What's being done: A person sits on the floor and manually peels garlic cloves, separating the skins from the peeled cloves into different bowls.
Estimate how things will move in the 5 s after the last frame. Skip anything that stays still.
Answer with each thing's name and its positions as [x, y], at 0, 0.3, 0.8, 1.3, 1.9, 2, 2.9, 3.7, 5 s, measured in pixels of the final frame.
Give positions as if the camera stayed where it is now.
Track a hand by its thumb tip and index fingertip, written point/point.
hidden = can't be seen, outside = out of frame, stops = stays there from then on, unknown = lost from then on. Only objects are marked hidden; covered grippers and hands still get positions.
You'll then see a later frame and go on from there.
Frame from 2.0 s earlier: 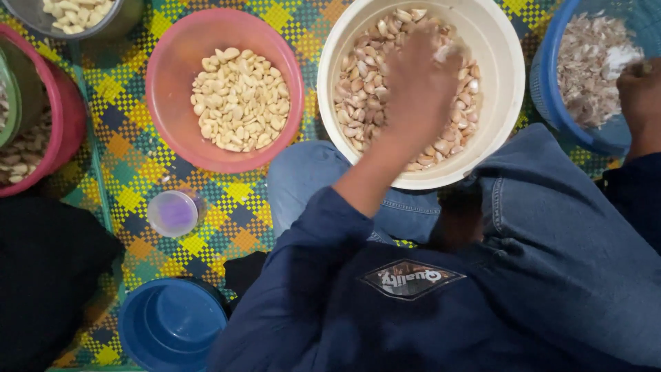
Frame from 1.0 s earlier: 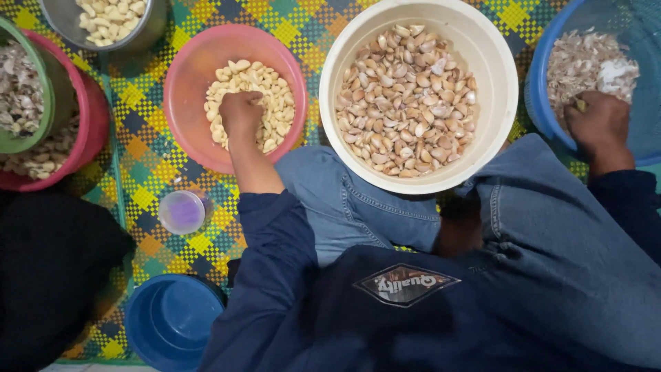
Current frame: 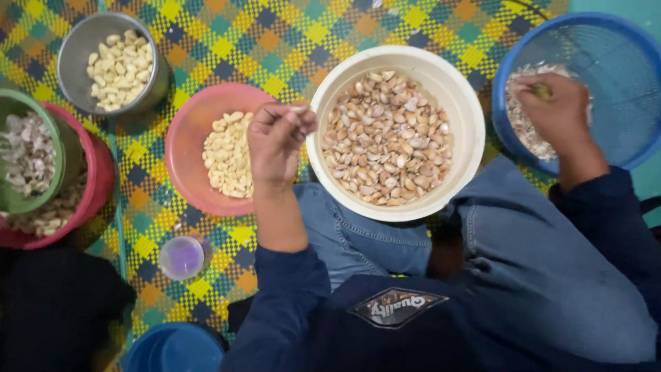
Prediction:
small knife with olive-green handle: [541, 92] [509, 115] [463, 247] [393, 239] [386, 244] [377, 244] [369, 243] [384, 241] [372, 246]
garlic clove: [299, 110] [368, 125] [383, 151] [364, 186] [363, 184] [365, 185] [371, 171] [360, 176] [363, 185]
left hand: [292, 117]/[289, 112] [362, 131]/[355, 123] [367, 154]/[363, 143] [354, 194]/[357, 180] [365, 197]/[353, 186] [367, 197]/[350, 179] [364, 182]/[358, 159] [351, 182]/[351, 170] [351, 188]/[352, 182]
right hand: [520, 91]/[525, 80] [476, 119]/[475, 108] [423, 252]/[422, 233] [376, 235]/[352, 199] [370, 242]/[341, 210] [369, 243]/[339, 208] [364, 243]/[333, 213] [366, 237]/[340, 209] [360, 246]/[335, 221]

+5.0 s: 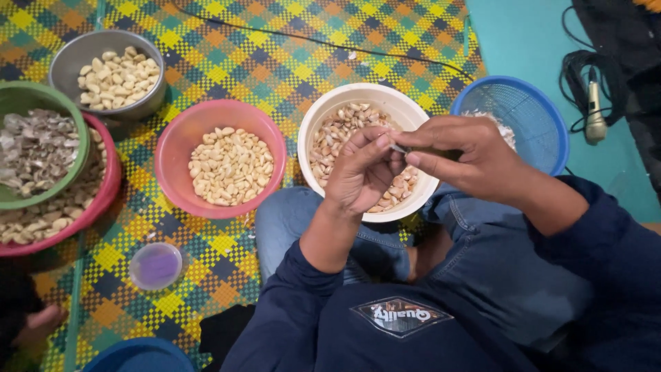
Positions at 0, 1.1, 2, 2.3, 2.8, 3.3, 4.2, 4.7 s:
small knife with olive-green handle: [426, 152] [421, 147] [425, 145] [428, 149] [427, 146] [427, 143] [430, 143] [438, 123]
right hand: [412, 157]/[396, 134] [412, 155]/[405, 136] [411, 147]/[404, 138] [413, 146]/[405, 138] [411, 144]/[399, 136] [416, 147]/[403, 133] [414, 147]/[402, 137] [422, 130]/[415, 115]

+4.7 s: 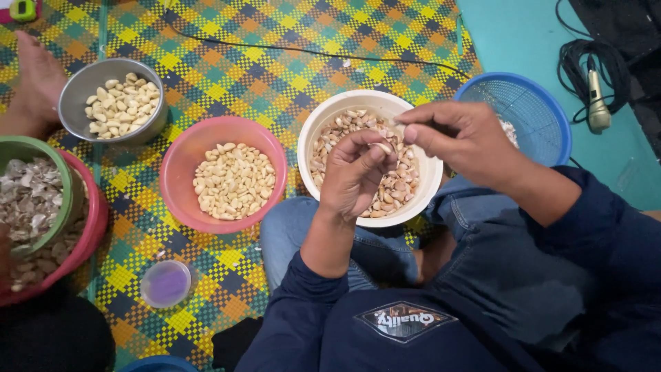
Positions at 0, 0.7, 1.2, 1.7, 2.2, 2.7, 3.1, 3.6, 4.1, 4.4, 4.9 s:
small knife with olive-green handle: [426, 126] [418, 154] [417, 151] [413, 151] [414, 145] [415, 150] [417, 144] [426, 136] [426, 137] [417, 149] [418, 149]
garlic clove: [383, 148] [371, 143] [374, 146] [376, 147] [374, 137] [372, 141] [377, 145] [386, 153] [382, 145] [384, 146] [388, 147]
left hand: [378, 152]/[376, 138] [364, 147]/[358, 142] [368, 148]/[364, 145] [370, 149]/[366, 143] [367, 143]/[364, 135] [371, 149]/[364, 138] [376, 152]/[368, 140] [382, 160]/[379, 144] [376, 153]/[376, 141] [384, 154]/[379, 143] [387, 155]/[381, 147]
right hand: [410, 134]/[402, 120] [399, 156]/[381, 136] [400, 155]/[382, 137] [397, 154]/[380, 139] [399, 149]/[383, 132] [400, 152]/[383, 136] [401, 149]/[389, 133] [408, 141]/[396, 124] [408, 146]/[396, 123] [399, 158]/[398, 152] [404, 153]/[390, 141]

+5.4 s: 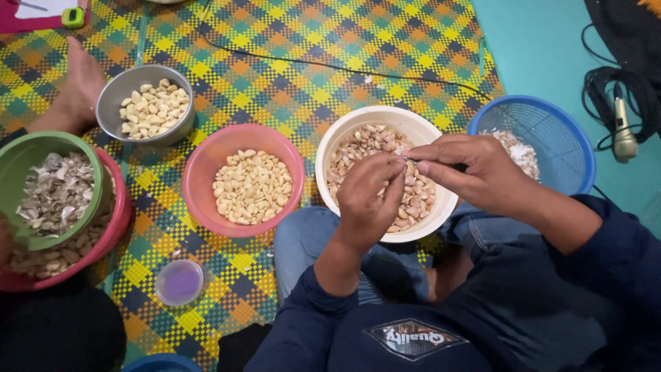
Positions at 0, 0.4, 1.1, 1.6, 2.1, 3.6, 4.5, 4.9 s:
left hand: [405, 167]/[404, 160] [399, 160]/[395, 154] [398, 170]/[391, 162] [397, 170]/[390, 162] [400, 169]/[391, 160] [400, 172]/[392, 154] stops
right hand: [421, 168]/[407, 153] [423, 165]/[408, 150] [421, 174]/[401, 158] [419, 174]/[402, 159] [421, 168]/[404, 154] [425, 161]/[412, 143] [426, 160]/[411, 143] [430, 157]/[415, 139]

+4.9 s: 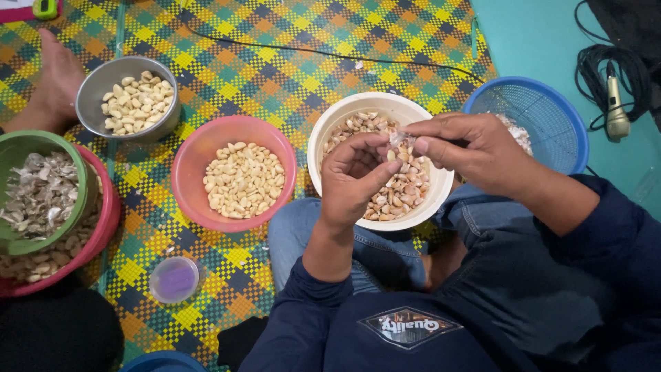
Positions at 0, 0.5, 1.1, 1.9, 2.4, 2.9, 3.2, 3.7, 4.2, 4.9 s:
garlic clove: [391, 154] [383, 150] [382, 146] [380, 146] [379, 145] [376, 144] [375, 143] stops
left hand: [399, 167]/[384, 141] [390, 161]/[378, 143] [384, 155]/[376, 141] [379, 152]/[373, 141] [376, 151]/[371, 141] [375, 149]/[368, 139] [374, 148]/[367, 138] [373, 150]/[366, 135] [370, 148]/[364, 137] [368, 147]/[361, 135]
right hand: [421, 143]/[406, 126] [419, 141]/[405, 121] [416, 148]/[403, 127] [410, 152]/[398, 131] stops

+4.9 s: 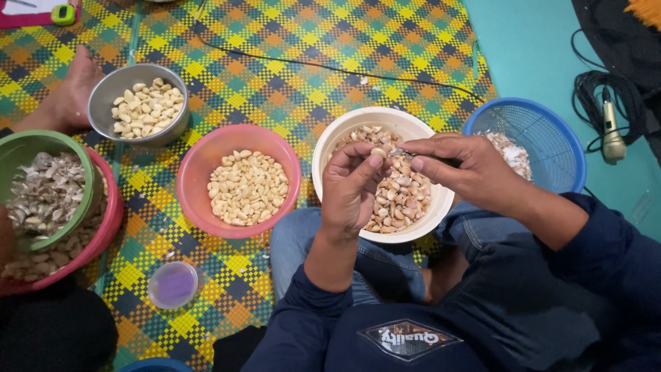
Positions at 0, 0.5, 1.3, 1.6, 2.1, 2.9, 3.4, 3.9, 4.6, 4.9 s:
small knife with olive-green handle: [430, 158] [429, 159] [424, 170] stops
garlic clove: [378, 153] [377, 153] [389, 157] [389, 156] [391, 158] [392, 159] [392, 160] [392, 160] [394, 165] [394, 166]
left hand: [374, 159]/[368, 147] [371, 156]/[368, 147] [380, 159]/[379, 155] [381, 159]/[377, 156] [383, 161]/[380, 158] [385, 162]/[379, 158] [386, 163]/[379, 159] [384, 161]/[378, 158] [391, 171]/[384, 164] [390, 172]/[385, 166]
right hand: [416, 165]/[404, 143] [415, 163]/[403, 142] [412, 172]/[395, 152] [411, 172]/[394, 152] [409, 169]/[394, 150] [414, 170]/[396, 156] [411, 171]/[396, 154] [410, 168]/[395, 155] [416, 179]/[404, 162] [415, 176]/[404, 161]

